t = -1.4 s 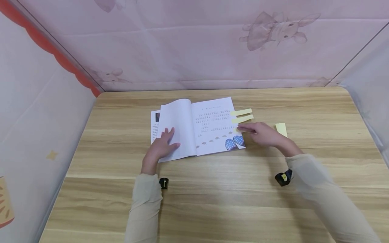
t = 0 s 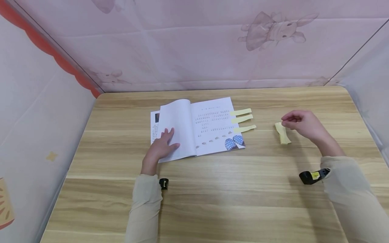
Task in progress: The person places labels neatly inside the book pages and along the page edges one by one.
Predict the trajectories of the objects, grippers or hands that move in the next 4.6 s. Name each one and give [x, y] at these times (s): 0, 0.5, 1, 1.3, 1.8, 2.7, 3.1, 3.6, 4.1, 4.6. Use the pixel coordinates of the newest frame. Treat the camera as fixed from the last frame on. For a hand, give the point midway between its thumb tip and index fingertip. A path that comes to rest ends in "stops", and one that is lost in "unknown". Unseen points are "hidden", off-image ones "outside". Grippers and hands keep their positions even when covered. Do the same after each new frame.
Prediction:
yellow sticky label strip: [282, 133] [282, 133] [282, 133] [282, 133] [282, 132] [284, 133] [284, 129] [276, 127] [261, 127] [251, 130]
right hand: [279, 121] [281, 128] [280, 134] [280, 134] [281, 134] [282, 133] [283, 128] [273, 125] [258, 126] [250, 129]

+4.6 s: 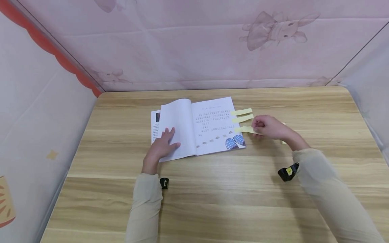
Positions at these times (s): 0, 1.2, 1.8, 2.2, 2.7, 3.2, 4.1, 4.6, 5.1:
yellow sticky label strip: [251, 130] [243, 133] [243, 134] stops
right hand: [251, 129] [242, 131] [242, 133] [243, 134] [242, 135] [243, 136] [242, 136] [246, 132] [250, 125]

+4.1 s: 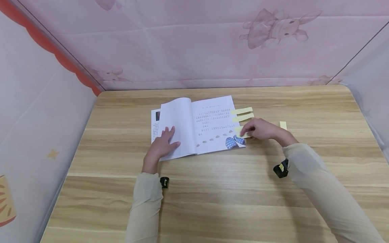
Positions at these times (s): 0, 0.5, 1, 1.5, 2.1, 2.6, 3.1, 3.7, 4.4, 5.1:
right hand: [243, 135] [247, 131] [250, 124] [240, 132] [238, 134] [242, 133] [242, 134] stops

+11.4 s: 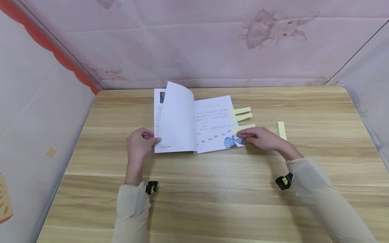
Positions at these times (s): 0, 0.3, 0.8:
open paperback book: [196, 124] [199, 122] [205, 122]
left hand: [155, 138] [162, 136] [175, 134]

